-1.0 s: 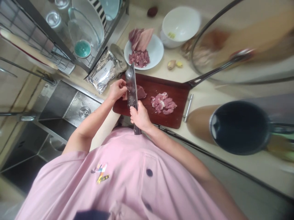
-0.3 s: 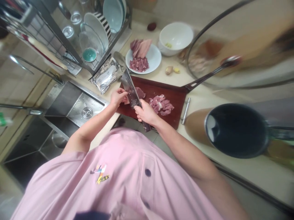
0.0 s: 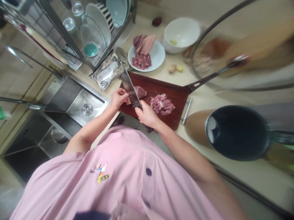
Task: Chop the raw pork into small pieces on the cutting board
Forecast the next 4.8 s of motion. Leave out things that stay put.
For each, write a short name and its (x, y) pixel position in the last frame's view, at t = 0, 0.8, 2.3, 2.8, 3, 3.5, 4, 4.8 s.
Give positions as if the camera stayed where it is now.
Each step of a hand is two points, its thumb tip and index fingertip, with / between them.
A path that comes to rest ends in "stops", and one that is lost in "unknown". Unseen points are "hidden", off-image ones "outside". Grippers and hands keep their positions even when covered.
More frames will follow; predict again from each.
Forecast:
steel cleaver: (132, 94) (129, 86) (133, 99) (128, 90) (131, 94) (127, 93) (125, 91) (127, 93)
right hand: (135, 109)/(136, 107) (131, 105)/(132, 102) (140, 116)/(139, 114) (133, 107)/(131, 104) (134, 109)/(133, 108) (131, 108)/(130, 106) stops

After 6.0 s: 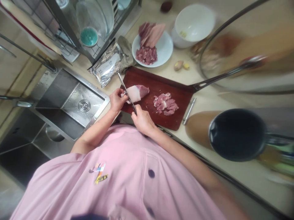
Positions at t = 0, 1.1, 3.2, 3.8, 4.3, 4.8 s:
steel cleaver: (128, 95) (129, 97) (132, 103) (176, 102) (154, 102) (144, 100)
chunk of raw pork: (138, 93) (137, 93) (125, 108) (138, 92) stops
left hand: (126, 95)/(124, 94) (126, 96)/(123, 95) (39, 183)/(35, 187) (133, 101)/(135, 82) (127, 97)/(124, 89) (129, 93)/(128, 88)
right hand: (131, 110)/(131, 106) (135, 115)/(134, 111) (138, 119)/(145, 116) (172, 124)/(174, 125) (157, 123)/(156, 121) (147, 118)/(145, 112)

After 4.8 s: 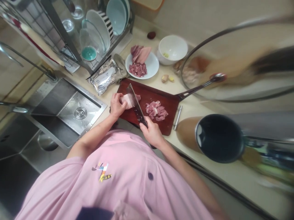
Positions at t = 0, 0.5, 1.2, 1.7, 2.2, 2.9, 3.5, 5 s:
steel cleaver: (137, 107) (135, 107) (131, 101) (127, 96) (131, 102) (136, 104) (139, 103) (132, 108)
chunk of raw pork: (130, 100) (131, 100) (132, 100) (132, 98) (133, 99) (139, 95) stops
left hand: (124, 100)/(124, 96) (126, 100)/(124, 97) (126, 100)/(122, 98) (126, 100)/(123, 98) (123, 99)/(121, 98) (120, 108)/(125, 102) (123, 110)/(123, 103) (127, 106)/(127, 106)
right hand: (140, 123)/(139, 118) (141, 124)/(139, 120) (136, 117)/(135, 116) (134, 115)/(133, 114) (137, 116)/(136, 117) (141, 120)/(141, 120) (145, 119)/(143, 115) (140, 125)/(138, 121)

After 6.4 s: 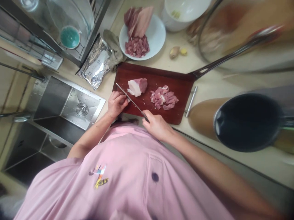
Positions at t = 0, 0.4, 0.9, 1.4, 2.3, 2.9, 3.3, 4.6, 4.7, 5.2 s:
steel cleaver: (130, 100) (128, 100) (130, 102) (128, 100) (129, 102) (128, 101) (130, 93) (128, 101) (123, 97) (130, 88)
piece of white pork fat: (127, 100) (126, 99) (125, 101) (126, 100) (124, 101) (126, 101) (125, 100) (125, 102) (124, 102) (121, 104)
left hand: (128, 99)/(126, 98) (127, 99)/(125, 98) (127, 99)/(125, 99) (128, 99)/(125, 99) (126, 99)/(123, 99) (126, 99)/(123, 99) (123, 98)/(122, 98) (125, 100)/(122, 99) (125, 100)/(122, 99) (123, 104)/(125, 98)
right hand: (141, 117)/(139, 113) (141, 117)/(139, 112) (144, 123)/(142, 118) (139, 117)/(137, 112) (144, 122)/(141, 116) (137, 116)/(135, 112) (141, 111)/(138, 107) (138, 117)/(137, 112) (135, 114)/(134, 109) (144, 109)/(140, 104)

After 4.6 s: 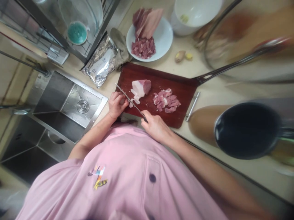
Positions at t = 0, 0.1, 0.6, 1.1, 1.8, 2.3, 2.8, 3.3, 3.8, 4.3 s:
steel cleaver: (130, 101) (126, 96) (134, 87) (136, 95) (134, 101) (132, 99) (131, 98) (133, 100) (128, 96) (128, 96)
right hand: (140, 117)/(138, 112) (137, 114)/(136, 109) (146, 109)/(143, 104) (146, 114)/(143, 111) (149, 123)/(146, 117) (146, 118)/(144, 114) (144, 115)/(142, 110) (148, 121)/(145, 115) (143, 116)/(141, 111) (141, 113)/(139, 108)

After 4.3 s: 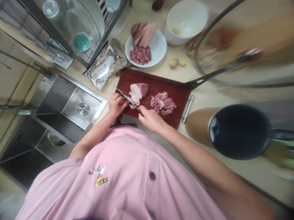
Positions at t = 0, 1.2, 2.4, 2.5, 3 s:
steel cleaver: (127, 99) (128, 101) (130, 105) stops
right hand: (139, 115)/(138, 111) (143, 119)/(140, 115) (144, 123)/(142, 119) (146, 125)/(144, 120) (142, 120)/(139, 117)

